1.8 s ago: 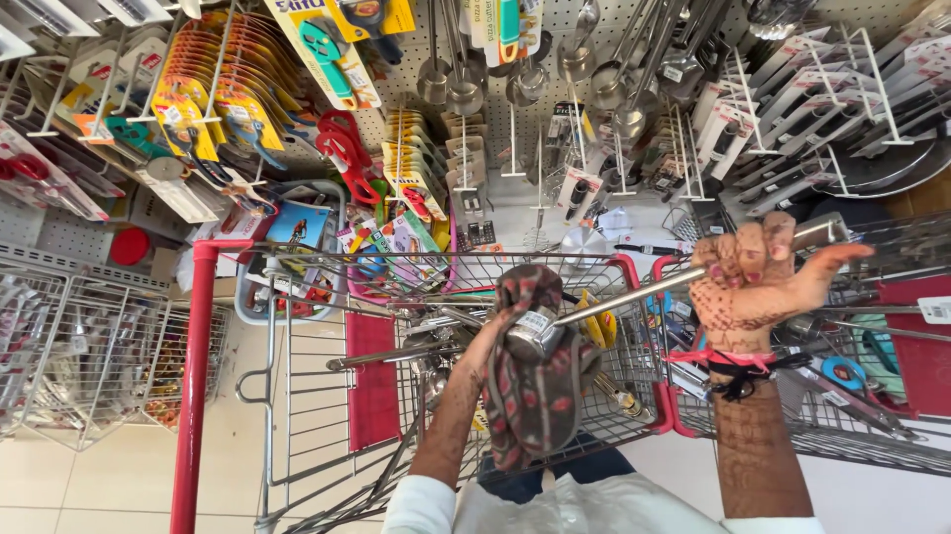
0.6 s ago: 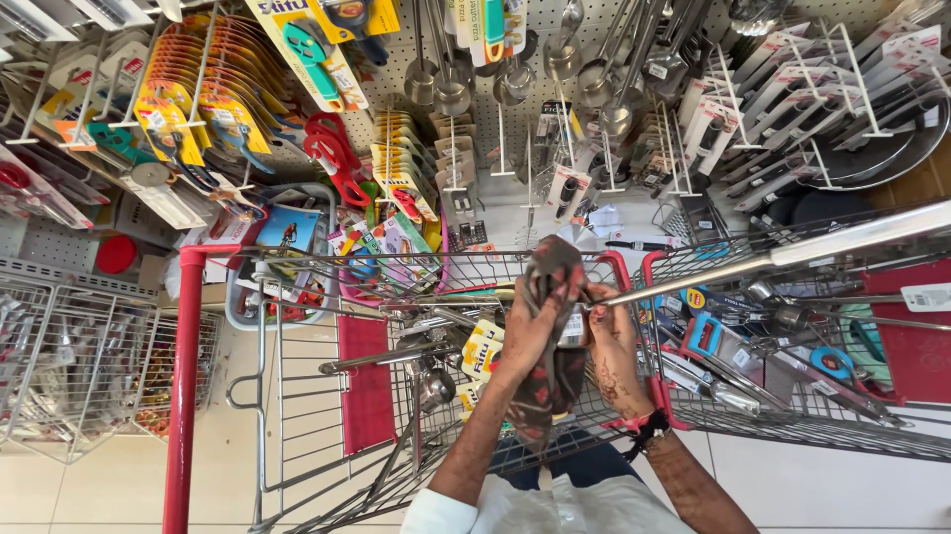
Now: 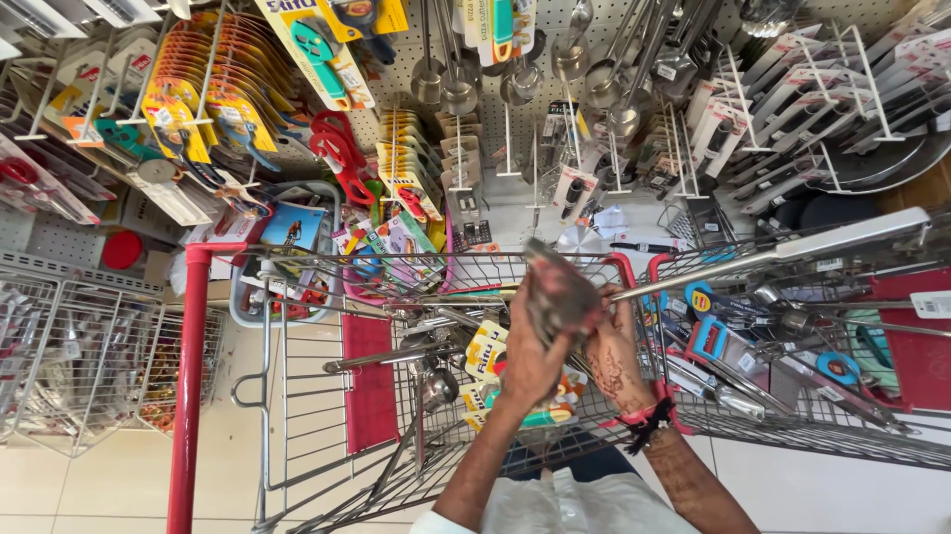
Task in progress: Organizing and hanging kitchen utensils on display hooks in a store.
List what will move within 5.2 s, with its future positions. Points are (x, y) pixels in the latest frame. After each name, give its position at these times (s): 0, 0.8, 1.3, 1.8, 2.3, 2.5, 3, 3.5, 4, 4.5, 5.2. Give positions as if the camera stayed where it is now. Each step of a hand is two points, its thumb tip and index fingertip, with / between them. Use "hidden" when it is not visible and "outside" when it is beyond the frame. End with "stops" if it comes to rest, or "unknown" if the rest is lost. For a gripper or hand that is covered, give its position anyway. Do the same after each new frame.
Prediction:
small steel measuring ladle: (721, 268) (676, 260) (607, 192) (535, 207) (590, 168) (593, 164) (511, 230) (524, 226) (501, 274) (521, 225) (518, 239)
dark cloth with red pattern: (559, 297) (526, 322) (553, 310) (573, 333) (542, 363) (574, 334) (549, 424) (568, 433) (546, 431) (552, 425) (543, 437)
left hand: (568, 321)/(522, 275) (527, 325)/(525, 310) (558, 340)/(549, 318) (571, 365)/(578, 349) (549, 363)/(531, 287) (568, 369)/(561, 311) (592, 394)/(584, 352) (597, 402)/(597, 363) (602, 391)/(573, 366) (586, 412)/(580, 342) (569, 413)/(578, 364)
right hand: (600, 299)/(597, 287) (597, 308)/(589, 297) (591, 314)/(580, 297) (605, 300)/(593, 301) (633, 282)/(613, 286) (632, 281)/(611, 283) (596, 316)/(582, 315) (598, 314)/(583, 319) (589, 330)/(578, 330) (590, 316)/(573, 322) (580, 324)/(566, 329)

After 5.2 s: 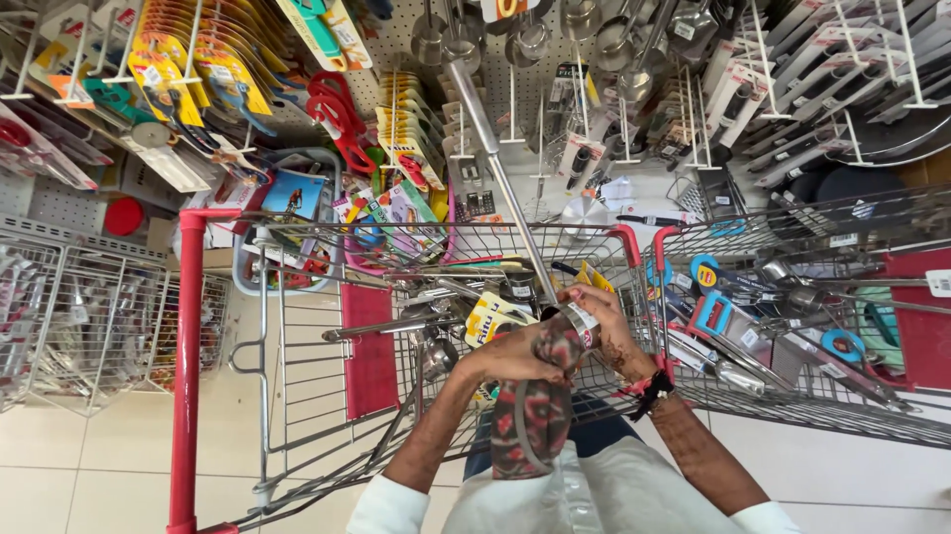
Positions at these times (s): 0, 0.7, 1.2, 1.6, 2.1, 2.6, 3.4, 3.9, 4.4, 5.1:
small steel measuring ladle: (514, 205) (516, 205) (496, 230) (551, 192) (526, 262) (502, 284) (571, 271) (576, 253) (602, 191) outside
dark cloth with red pattern: (532, 403) (525, 400) (520, 399) (524, 305) (493, 212) (463, 220) (524, 298) (546, 282) stops
left hand: (559, 381)/(571, 333) (552, 378)/(564, 350) (556, 378)/(561, 342) (524, 316)/(518, 280) (498, 177)/(437, 137) (461, 161)/(421, 136) (553, 314)/(517, 266) (572, 279)/(574, 286) (598, 179)/(607, 160) outside
right hand: (574, 294)/(560, 298) (575, 300)/(561, 302) (570, 311)/(559, 305) (595, 292)/(578, 291) (585, 329)/(565, 331) (563, 360)/(550, 351) (569, 275)/(558, 260) (610, 200)/(587, 190) (656, 79)/(633, 48) outside

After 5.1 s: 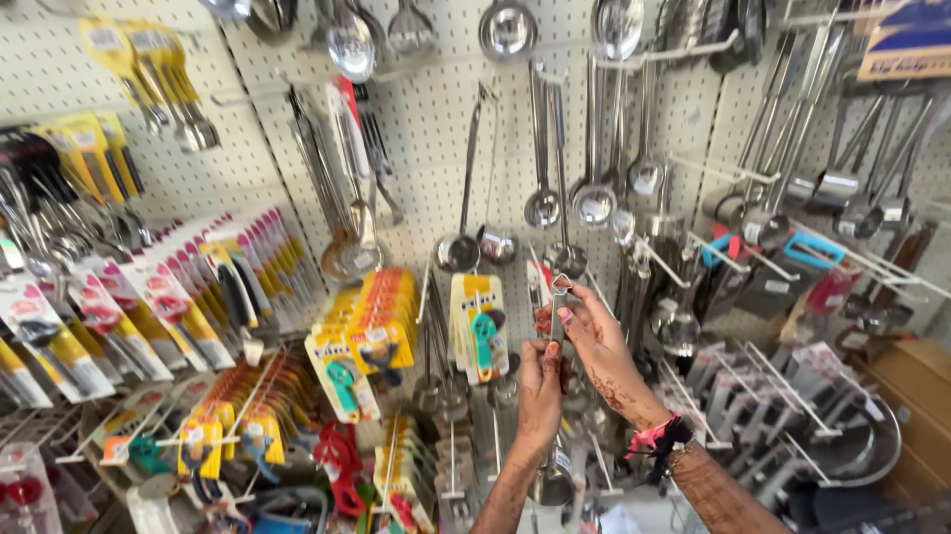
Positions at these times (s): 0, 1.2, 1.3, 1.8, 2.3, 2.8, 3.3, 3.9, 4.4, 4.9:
small steel measuring ladle: (556, 378) (553, 222) (553, 219) (568, 224) (575, 212) (560, 190) (558, 209) hidden hidden hidden
left hand: (552, 348)/(557, 355) (557, 168)/(557, 180) (556, 161)/(556, 172) (558, 150)/(561, 166) (555, 136)/(559, 148) (550, 152)/(552, 167) (506, 327)/(499, 321) outside outside outside
right hand: (564, 313)/(555, 284) (575, 101)/(566, 102) (573, 87)/(564, 89) (562, 86)/(556, 92) (557, 94)/(556, 83) (567, 134)/(561, 91) (575, 272)/(569, 235) outside outside outside

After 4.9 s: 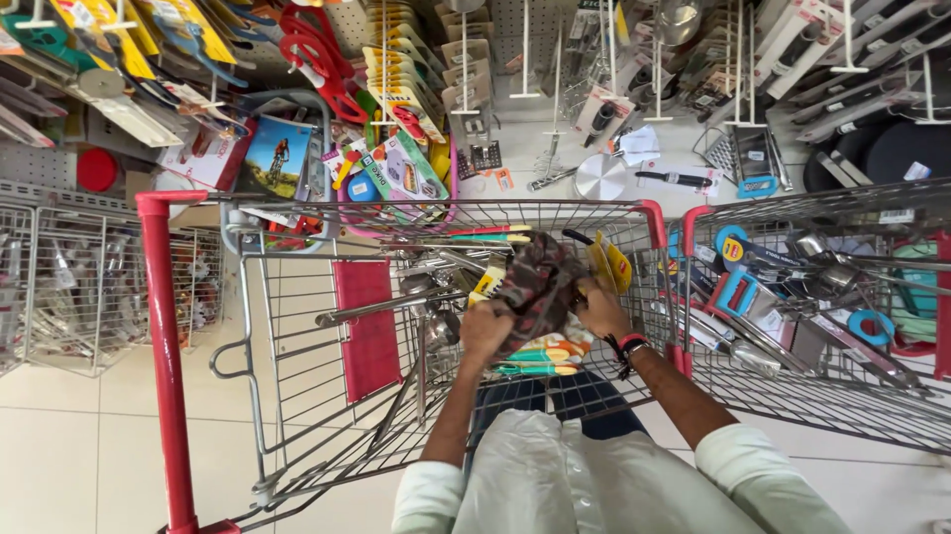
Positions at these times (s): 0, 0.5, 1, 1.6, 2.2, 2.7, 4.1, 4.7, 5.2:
dark cloth with red pattern: (535, 289) (416, 348) (435, 351) (515, 334) (494, 315) (541, 361) (510, 419) (497, 376) (511, 349)
large steel measuring ladle: hidden hidden hidden (481, 271) (482, 274) (475, 275) (428, 240) (586, 172) (563, 182)
left hand: (506, 315)/(506, 311) (374, 361)/(383, 346) (395, 365)/(411, 340) (501, 341)/(505, 326) (503, 330)/(478, 313) (584, 383)/(568, 369) (486, 307)/(503, 288) (602, 381)/(583, 361) (594, 366)/(592, 335)
right hand: (576, 307)/(574, 290) (539, 297)/(531, 257) (542, 279)/(541, 270) (548, 306)/(539, 304) (597, 317)/(570, 316) (617, 330)/(583, 306) (584, 397)/(565, 329) (619, 282)/(593, 286) (601, 295)/(593, 285)

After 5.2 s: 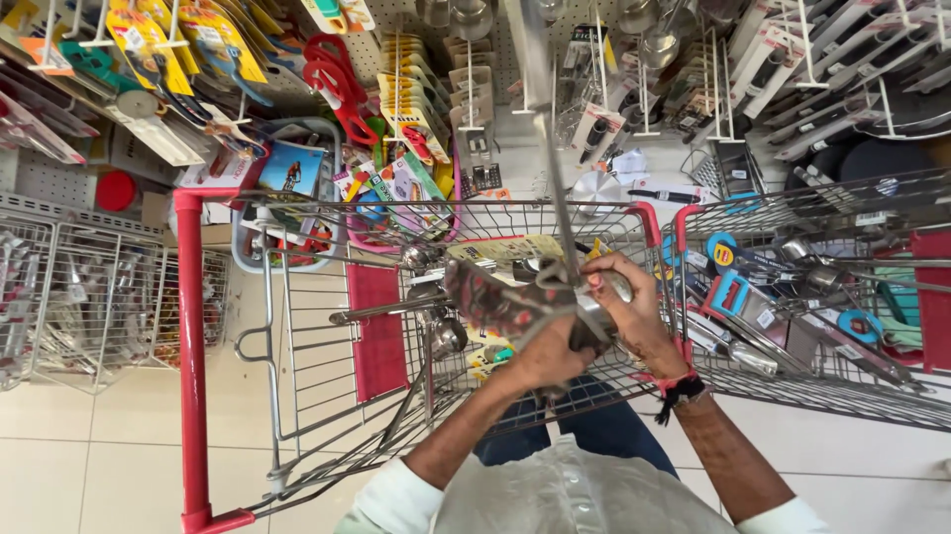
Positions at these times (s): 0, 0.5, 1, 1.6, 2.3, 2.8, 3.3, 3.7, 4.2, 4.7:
dark cloth with red pattern: (513, 309) (486, 335) (519, 277) (582, 379) (575, 316) (578, 370) (532, 291) (561, 329) (525, 338) (550, 320)
large steel measuring ladle: (556, 178) (648, 160) (584, 167) (532, 183) (651, 152) (538, 180) (661, 164) (570, 185) (496, 245) (495, 246)
left hand: (591, 352)/(588, 324) (505, 311)/(502, 285) (584, 341)/(598, 315) (592, 355)/(591, 306) (591, 364)/(597, 298) (604, 350)/(598, 307) (545, 320)/(544, 300) (590, 336)/(572, 280) (576, 368)/(547, 305) (613, 368)/(596, 296)
right hand: (594, 279)/(587, 272) (637, 261)/(616, 260) (613, 271)/(600, 266) (589, 284)/(581, 275) (639, 257)/(610, 251) (594, 279)/(588, 269) (643, 276)/(609, 263) (603, 296)/(579, 282) (592, 304)/(604, 260) (626, 287)/(650, 257)

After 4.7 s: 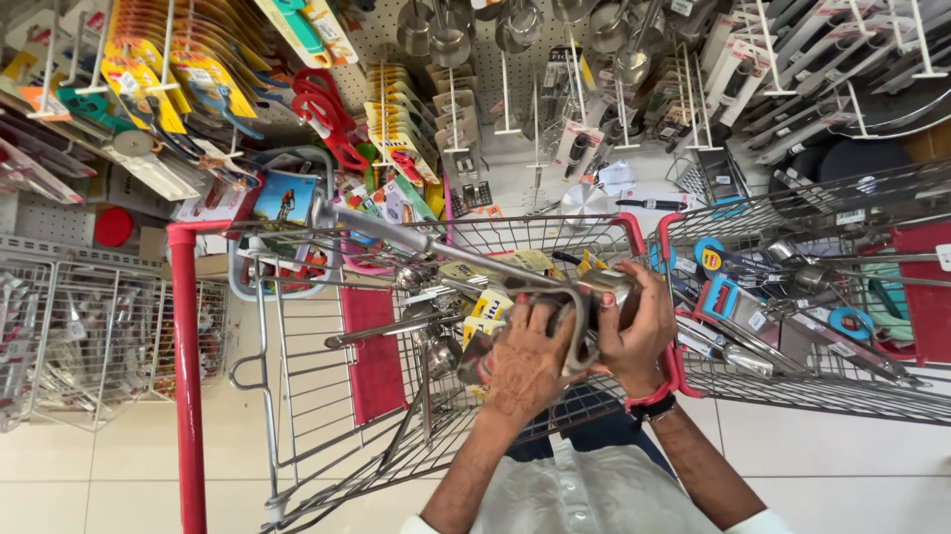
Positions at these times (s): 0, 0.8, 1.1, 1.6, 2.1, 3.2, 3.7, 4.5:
dark cloth with red pattern: (535, 329) (532, 336) (532, 300) (565, 280) (464, 233) (509, 337) stops
large steel measuring ladle: (475, 261) (510, 204) (603, 167) (490, 220) (487, 308) (522, 269) (505, 294) (558, 183)
left hand: (600, 372)/(578, 302) (548, 347)/(544, 289) (471, 328)/(506, 335) (536, 267)/(506, 233) (409, 183)/(381, 173) (486, 261)/(533, 240) (485, 208)/(503, 210) (578, 142)/(588, 116)
right hand: (604, 292)/(625, 261) (588, 291)/(559, 282) (622, 272)/(597, 268) (576, 319)/(573, 319) (586, 367)/(572, 369) (572, 340)/(547, 346) (551, 339)/(532, 337) (597, 108)/(589, 80)

